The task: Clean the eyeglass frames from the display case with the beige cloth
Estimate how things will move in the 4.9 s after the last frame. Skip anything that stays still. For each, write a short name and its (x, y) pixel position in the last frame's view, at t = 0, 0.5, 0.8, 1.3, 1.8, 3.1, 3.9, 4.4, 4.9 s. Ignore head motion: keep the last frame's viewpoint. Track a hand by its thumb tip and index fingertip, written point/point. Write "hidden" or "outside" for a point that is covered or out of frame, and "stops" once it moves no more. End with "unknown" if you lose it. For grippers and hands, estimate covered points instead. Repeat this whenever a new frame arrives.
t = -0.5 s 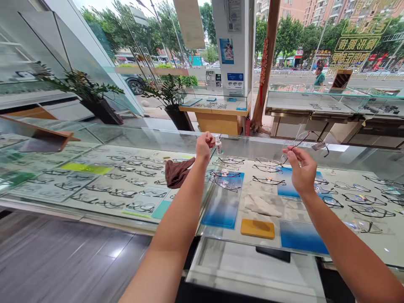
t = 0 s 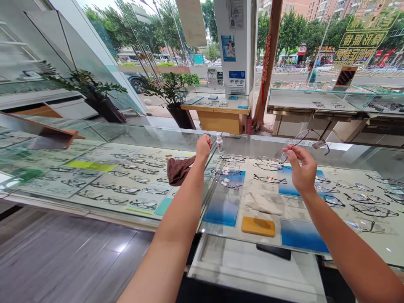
red thin-rimmed eyeglasses: (302, 146) (301, 147) (300, 147) (301, 143) (286, 151) (279, 154) (284, 152) (285, 152) (295, 147)
small white spray bottle: (220, 143) (220, 143) (219, 142) (216, 134) (249, 149) (266, 161) (208, 141) (211, 143) (214, 145)
left hand: (211, 136)/(205, 142) (216, 140)/(212, 138) (223, 146)/(220, 139) (220, 135)/(216, 132) (236, 128)/(248, 152) (270, 161)/(264, 165) (215, 143)/(212, 140) (218, 146)/(211, 142) (265, 178)/(263, 179)
right hand: (287, 150)/(286, 147) (287, 150)/(285, 148) (286, 151)/(283, 148) (287, 150)/(283, 149) (276, 156)/(272, 157) (276, 156)/(268, 154) (283, 151)/(275, 151) (284, 151)/(276, 151) (297, 143)/(289, 142)

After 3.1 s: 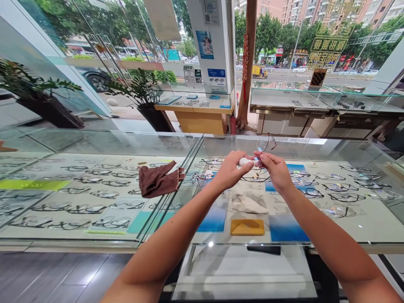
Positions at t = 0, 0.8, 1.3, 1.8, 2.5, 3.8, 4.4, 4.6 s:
red thin-rimmed eyeglasses: (263, 152) (266, 150) (267, 150) (277, 145) (275, 147) (264, 151) (259, 153) (259, 153)
beige cloth: (248, 204) (248, 204) (248, 204) (248, 204) (248, 183) (248, 169) stops
small white spray bottle: (248, 162) (188, 144) (192, 145) stops
left hand: (254, 160)/(248, 164) (196, 146)/(192, 142) (200, 149)/(191, 144) (251, 178)/(249, 179) (255, 171)/(248, 176) (258, 159)/(256, 159) (258, 165)/(258, 162) (260, 169)/(257, 164)
right hand: (259, 154)/(252, 153) (266, 149)/(259, 150) (267, 149)/(259, 150) (278, 141)/(271, 140) (276, 143)/(269, 142) (263, 151)/(256, 152) (259, 155)/(251, 154) (260, 155)/(251, 155)

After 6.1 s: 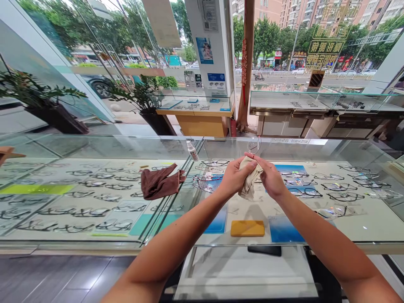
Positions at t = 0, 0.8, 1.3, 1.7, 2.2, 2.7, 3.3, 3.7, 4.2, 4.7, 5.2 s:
red thin-rimmed eyeglasses: (254, 154) (257, 158) (252, 160) (248, 159) (248, 159) (244, 162) (244, 163) (246, 162) (248, 160) (248, 160) (249, 166)
beige cloth: (250, 176) (250, 176) (241, 169) (238, 170) (238, 169) (232, 168) (232, 168) (238, 168) stops
left hand: (259, 161)/(255, 166) (257, 159)/(256, 169) (242, 148)/(243, 161) (245, 149)/(241, 160) (253, 159)/(244, 162) (245, 155)/(240, 161) (243, 164)/(240, 160) (250, 163)/(243, 158) (255, 163)/(246, 157) (250, 158)/(247, 161) (255, 163)/(247, 165)
right hand: (255, 157)/(244, 154) (255, 158)/(246, 157) (257, 155)/(251, 158) (250, 163)/(246, 168) (249, 164)/(244, 172) (246, 168)/(245, 175) stops

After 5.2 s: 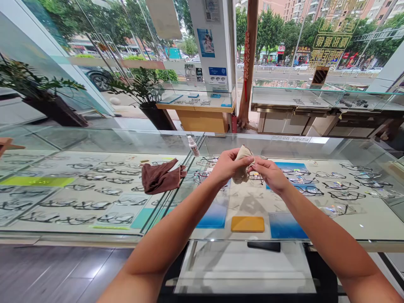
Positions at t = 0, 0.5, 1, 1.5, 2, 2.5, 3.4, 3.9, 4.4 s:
red thin-rimmed eyeglasses: (251, 162) (253, 160) (252, 165) (254, 153) (266, 154) (249, 151) (273, 126) (266, 126) (257, 98)
beige cloth: (242, 164) (243, 164) (241, 165) (242, 159) (245, 155) (223, 152) (233, 128) (230, 126) (196, 102)
left hand: (257, 159)/(249, 161) (251, 155)/(250, 160) (254, 154)/(245, 160) (239, 139)/(243, 145) (237, 143)/(248, 139) (231, 128)/(221, 138) (269, 149)/(264, 106) (264, 143)/(259, 110) (238, 110)/(225, 81)
right hand: (251, 164)/(248, 172) (254, 160)/(253, 170) (249, 165)/(247, 173) (259, 154)/(255, 160) (249, 169)/(246, 172) (268, 152)/(267, 165) (279, 131)/(283, 149) (304, 106)/(274, 138) (275, 118)/(290, 90)

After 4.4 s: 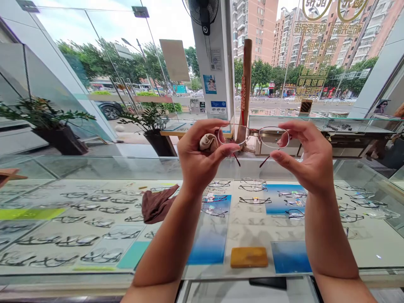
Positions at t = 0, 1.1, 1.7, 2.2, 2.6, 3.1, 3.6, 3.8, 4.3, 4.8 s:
red thin-rimmed eyeglasses: (254, 137) (255, 132) (250, 131) (250, 131) (250, 130) (254, 127) (255, 129) (254, 128) (249, 130) (252, 127)
beige cloth: (208, 142) (209, 142) (210, 143) (213, 145) (213, 145) (215, 140) (218, 141) (218, 140) (215, 146) (218, 141)
left hand: (240, 147)/(230, 126) (240, 142)/(230, 124) (242, 139)/(230, 119) (244, 141)/(230, 118) (244, 140)/(227, 117) (240, 134)/(225, 122) (243, 135)/(229, 125) (244, 136)/(227, 126) (245, 139)/(221, 125) (243, 135)/(225, 121)
right hand: (268, 151)/(277, 129) (273, 142)/(282, 126) (273, 139)/(278, 127) (271, 140)/(275, 129) (272, 140)/(276, 129) (272, 136)/(280, 126) (272, 138)/(281, 127) (274, 137)/(281, 127) (271, 139)/(273, 128) (270, 137)/(275, 124)

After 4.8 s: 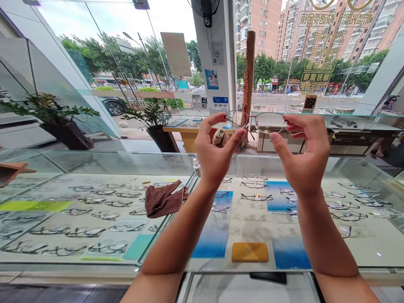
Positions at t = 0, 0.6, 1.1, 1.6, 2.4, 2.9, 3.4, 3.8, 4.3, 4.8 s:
beige cloth: (220, 137) (214, 144) (215, 146) (215, 144) (221, 142) (220, 141) (218, 138) (216, 138) (221, 142) (236, 160)
left hand: (245, 131)/(227, 117) (239, 132)/(212, 115) (240, 135)/(211, 116) (240, 134)/(214, 115) (245, 134)/(220, 115) (246, 133)/(221, 118) (245, 130)/(221, 117) (243, 130)/(221, 117) (239, 127)/(222, 116) (239, 123)/(240, 128)
right hand: (274, 133)/(279, 120) (273, 132)/(276, 114) (284, 124)/(277, 117) (283, 124)/(279, 121) (284, 121)/(279, 123) (282, 120)/(279, 124) (279, 121)/(278, 125) (278, 122)/(275, 126) (279, 122)/(276, 126) (265, 137)/(264, 120)

